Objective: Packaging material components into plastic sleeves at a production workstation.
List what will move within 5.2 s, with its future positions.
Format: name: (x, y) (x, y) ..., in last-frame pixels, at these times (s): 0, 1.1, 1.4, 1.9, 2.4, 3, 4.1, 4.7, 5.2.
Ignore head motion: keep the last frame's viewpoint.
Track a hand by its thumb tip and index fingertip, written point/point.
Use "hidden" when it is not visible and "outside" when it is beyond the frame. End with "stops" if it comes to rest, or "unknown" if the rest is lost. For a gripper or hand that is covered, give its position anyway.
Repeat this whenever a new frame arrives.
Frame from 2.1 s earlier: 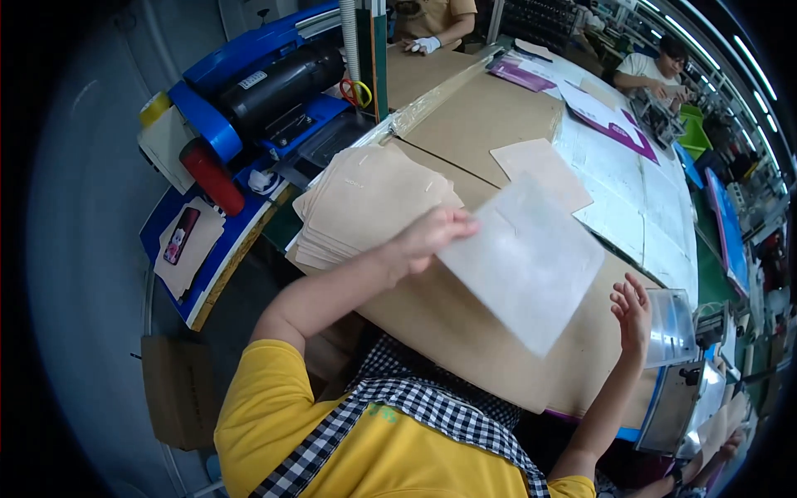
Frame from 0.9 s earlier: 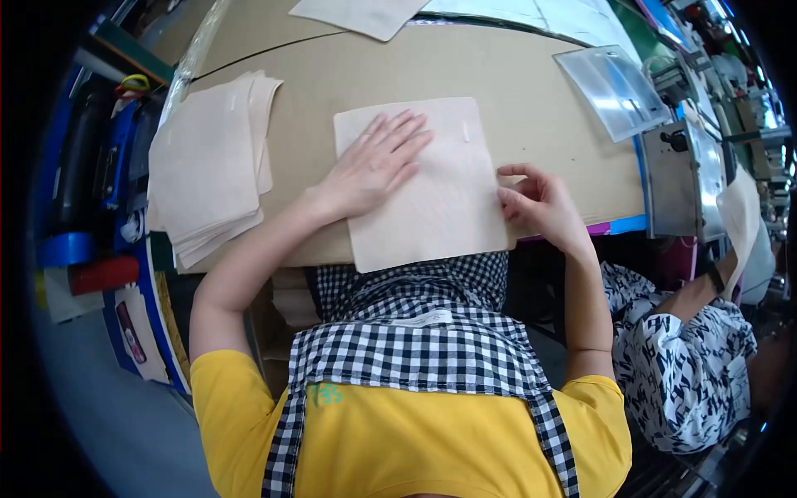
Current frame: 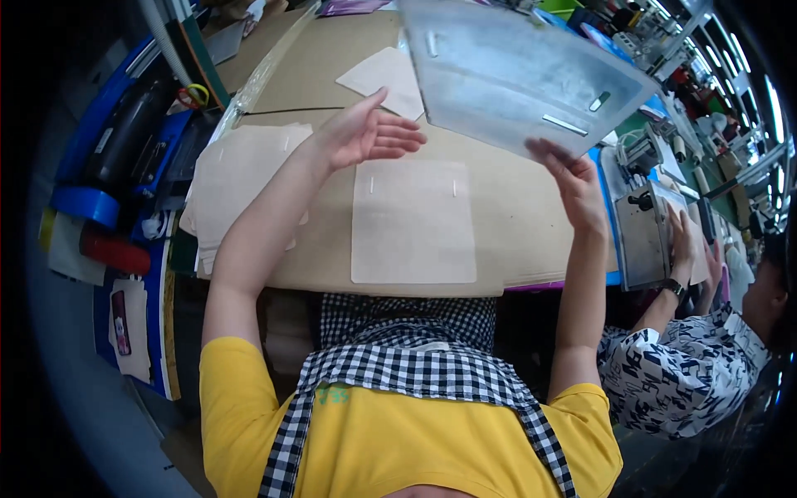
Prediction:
clear slotted plastic plate: (517, 77) (415, 214) (410, 216) (402, 209) (398, 205) (404, 209) (412, 215) (417, 189) (380, 160)
beige fabric piece: (413, 222) hidden hidden hidden hidden hidden hidden (410, 195) (376, 161)
left hand: (386, 95)/(413, 125) (358, 169)/(348, 153) (364, 181)/(353, 164) (364, 187)/(355, 172) (367, 191)/(359, 176) (369, 191)/(358, 173) (436, 246)/(430, 201) (319, 166)/(357, 174) (284, 154)/(303, 150)
right hand: (553, 156)/(546, 135) (490, 205)/(504, 177) (483, 221)/(491, 198) (474, 208)/(480, 190) unknown

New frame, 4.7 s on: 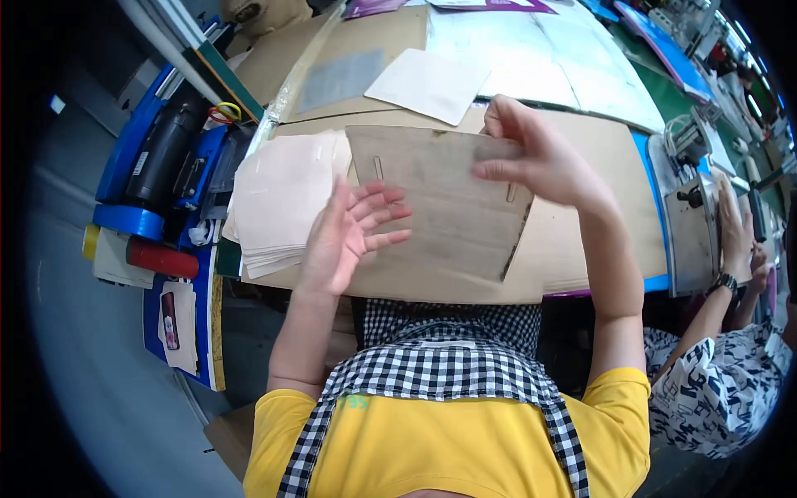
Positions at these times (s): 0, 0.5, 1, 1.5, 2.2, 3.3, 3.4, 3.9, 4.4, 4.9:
clear slotted plastic plate: (438, 199) (408, 163) (435, 192) (443, 210) (444, 225) (417, 183) (446, 183) (310, 0) hidden hidden
beige fabric piece: (438, 202) (399, 169) (425, 191) (430, 207) (435, 220) (395, 179) (405, 178) (277, 13) hidden hidden
beige fabric piece: (284, 193) (284, 193) (284, 193) (284, 193) (284, 193) (284, 193) (284, 193) (284, 189) (373, 191) (455, 230)
left hand: (341, 178)/(384, 181) (305, 169)/(326, 162) (349, 188)/(364, 188) (368, 197)/(381, 207) (365, 201)/(373, 227) (304, 172)/(311, 160) (310, 164)/(312, 149) (272, 199)/(267, 188) (384, 191)/(384, 178) (445, 229)/(449, 195)
right hand: (476, 177)/(493, 157) (492, 123)/(504, 87) (512, 145)/(518, 129) (511, 140)/(516, 126) (529, 137)/(529, 130) (525, 141)/(497, 131) (499, 160)/(489, 143) outside (413, 173)/(409, 182) (523, 226)/(527, 230)

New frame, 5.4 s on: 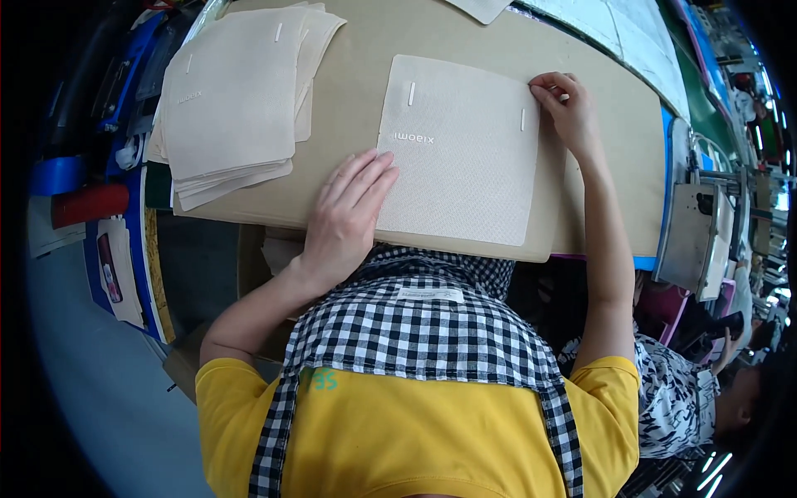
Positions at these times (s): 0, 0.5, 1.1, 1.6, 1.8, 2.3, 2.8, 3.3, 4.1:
frosted slotted plastic plate: outside outside outside outside hidden (437, 111) (253, 116) (269, 132) (470, 189)
beige fabric piece: (481, 9) (481, 9) (481, 9) (481, 9) (481, 9) (481, 9) (481, 9) outside (603, 55)
left hand: (381, 202)/(395, 171) (357, 185)/(359, 154) (351, 192)/(353, 159) (349, 189)/(353, 160) (335, 185)/(339, 159) outside (157, 157)/(168, 132) (178, 158)/(194, 132) (379, 113)/(378, 95)
right hand: (538, 92)/(533, 87) outside outside outside unknown

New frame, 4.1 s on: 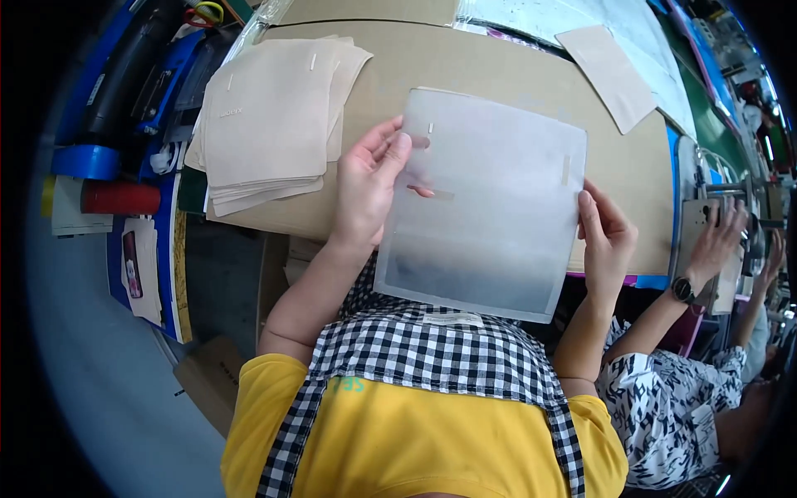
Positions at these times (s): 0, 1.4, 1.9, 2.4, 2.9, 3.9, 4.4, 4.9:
beige fabric piece: hidden hidden hidden hidden hidden (470, 50) outside (498, 89)
frosted slotted plastic plate: (483, 203) (466, 164) (473, 170) (469, 182) (472, 179) (468, 50) outside (490, 82)
left hand: (405, 135)/(404, 120) (418, 136)/(413, 115) (416, 138)/(408, 115) (411, 138)/(400, 112) (482, 191)/(486, 142) (396, 47)/(411, 52) outside (424, 46)/(433, 55)
right hand: (581, 195)/(581, 179) (547, 176)/(555, 165) (544, 177)/(551, 165) (537, 177)/(543, 164) (537, 166)/(546, 151) (614, 112)/(615, 99) (595, 145)/(596, 127) (551, 127)/(530, 124)

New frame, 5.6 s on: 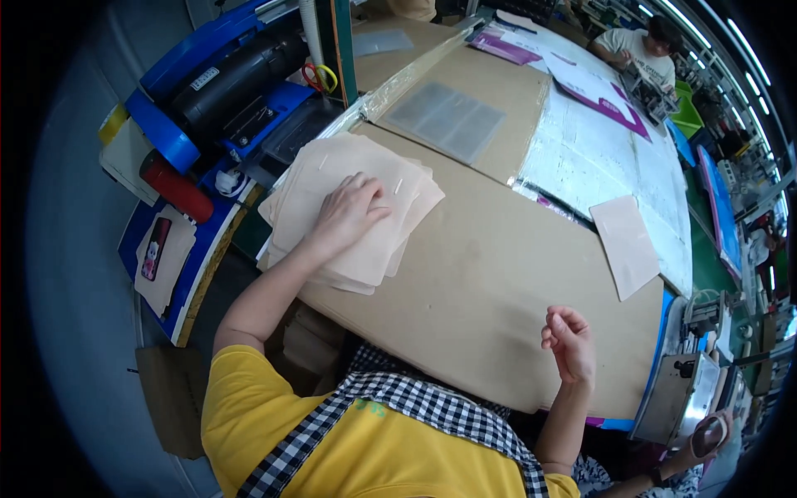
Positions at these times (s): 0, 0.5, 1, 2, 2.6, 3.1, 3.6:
beige fabric piece: (346, 209) (468, 292) (495, 325) (488, 320) stops
translucent slotted plastic plate: (443, 121) (443, 121) (443, 121) (443, 121) (443, 121) (470, 103) (575, 184)
left hand: (383, 194)/(376, 192) (474, 282)/(480, 250) (439, 334)/(448, 296) (449, 265)/(466, 246) (459, 313)/(463, 313) (456, 281)/(464, 271) (524, 127)/(525, 131)
right hand: (558, 311)/(549, 305) (519, 306)/(510, 292) (549, 327)/(567, 303) (561, 283)/(561, 280) (520, 154)/(525, 142) (508, 111)/(522, 101) (555, 255)/(587, 230)

